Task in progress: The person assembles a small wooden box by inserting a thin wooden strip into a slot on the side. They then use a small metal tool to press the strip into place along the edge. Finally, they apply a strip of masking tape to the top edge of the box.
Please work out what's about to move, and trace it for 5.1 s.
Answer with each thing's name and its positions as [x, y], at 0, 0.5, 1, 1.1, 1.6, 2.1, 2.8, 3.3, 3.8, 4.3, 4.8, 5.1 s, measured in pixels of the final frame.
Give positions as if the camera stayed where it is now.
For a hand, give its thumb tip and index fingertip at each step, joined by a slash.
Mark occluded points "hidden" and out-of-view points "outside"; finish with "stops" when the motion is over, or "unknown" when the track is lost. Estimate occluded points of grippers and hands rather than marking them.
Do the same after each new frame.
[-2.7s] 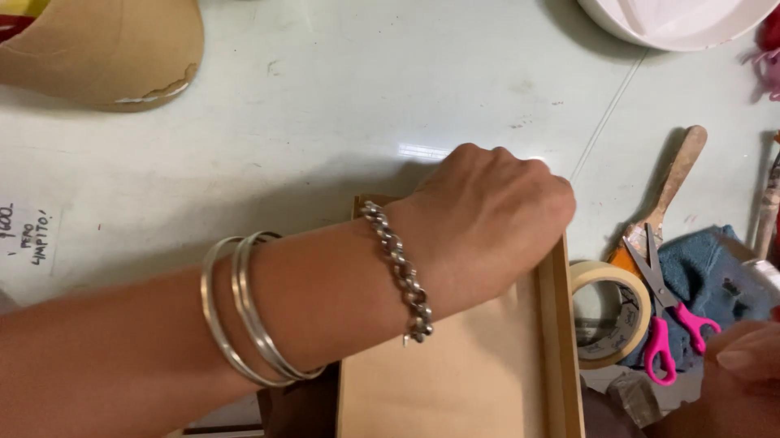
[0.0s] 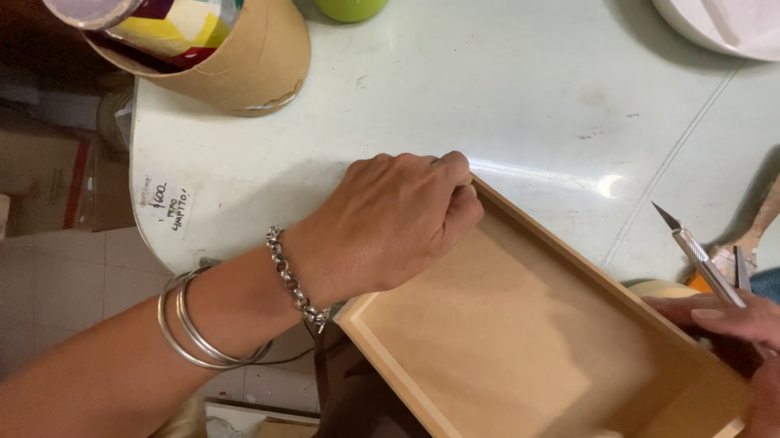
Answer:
wooden tray box: [536, 341] [532, 318] [480, 253] [481, 254] [507, 264] stops
roll of masking tape: [662, 293] [662, 293] [662, 293] [662, 293] [722, 323] outside outside hidden outside outside hidden outside
left hand: [456, 191]/[428, 205] [435, 164]/[409, 186] [396, 151]/[384, 168] [391, 153]/[381, 169] [426, 232]/[426, 234] outside/[763, 295] outside outside outside outside outside outside

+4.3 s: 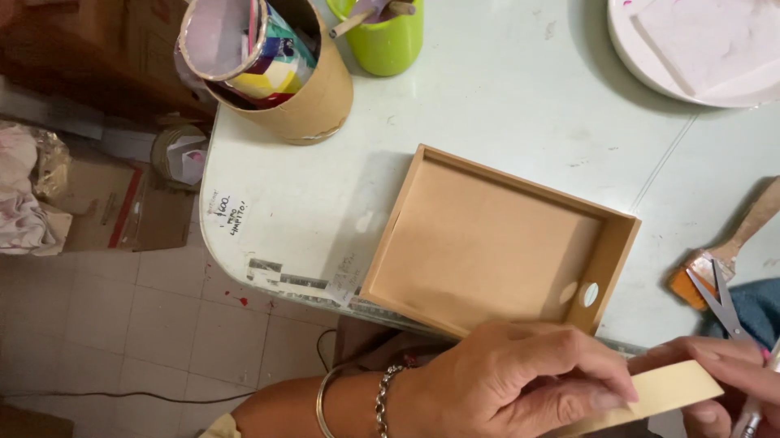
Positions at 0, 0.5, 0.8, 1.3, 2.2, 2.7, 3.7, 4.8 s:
roll of masking tape: [634, 402] [668, 431] outside outside [591, 428] [587, 428] [585, 426] [302, 241]
metal craft knife: [764, 383] outside outside [720, 323] hidden hidden hidden hidden
pink-handled scissors: [735, 326] [735, 326] [735, 326] [736, 344] outside outside outside hidden
left hand: [608, 406]/[633, 389] outside [715, 428]/[707, 435] [655, 432]/[675, 415] [638, 411]/[654, 392] [646, 416]/[657, 396] [641, 421]/[672, 390] [323, 306]/[306, 286]
right hand: [710, 402]/[696, 351] [678, 435]/[652, 376] [704, 376]/[679, 341] outside outside outside outside/[714, 431] [632, 437]/[633, 423]

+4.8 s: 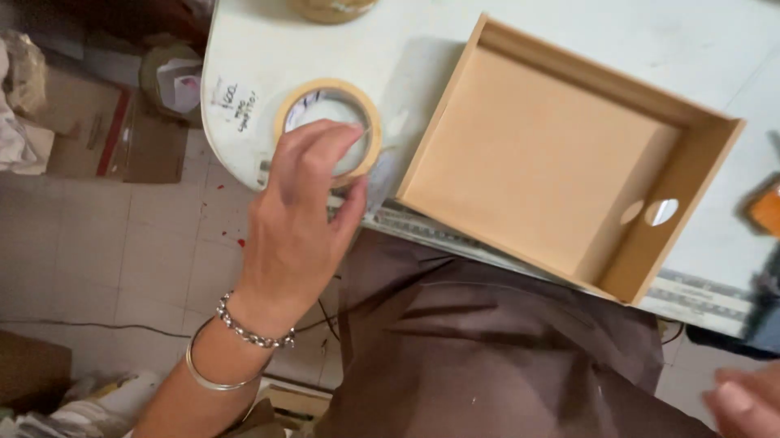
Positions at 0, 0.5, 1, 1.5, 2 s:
roll of masking tape: [327, 131] [319, 157] stops
small piece of masking tape: hidden [439, 297] [431, 281] [435, 261] [438, 245]
left hand: [360, 190]/[347, 148] [411, 324]/[435, 297] [404, 294]/[427, 278] [407, 274]/[406, 249] [416, 277]/[410, 244]
right hand: [672, 373]/[671, 361] [466, 310]/[455, 297] [440, 281]/[438, 277] [434, 248]/[454, 231] [452, 252]/[454, 228]

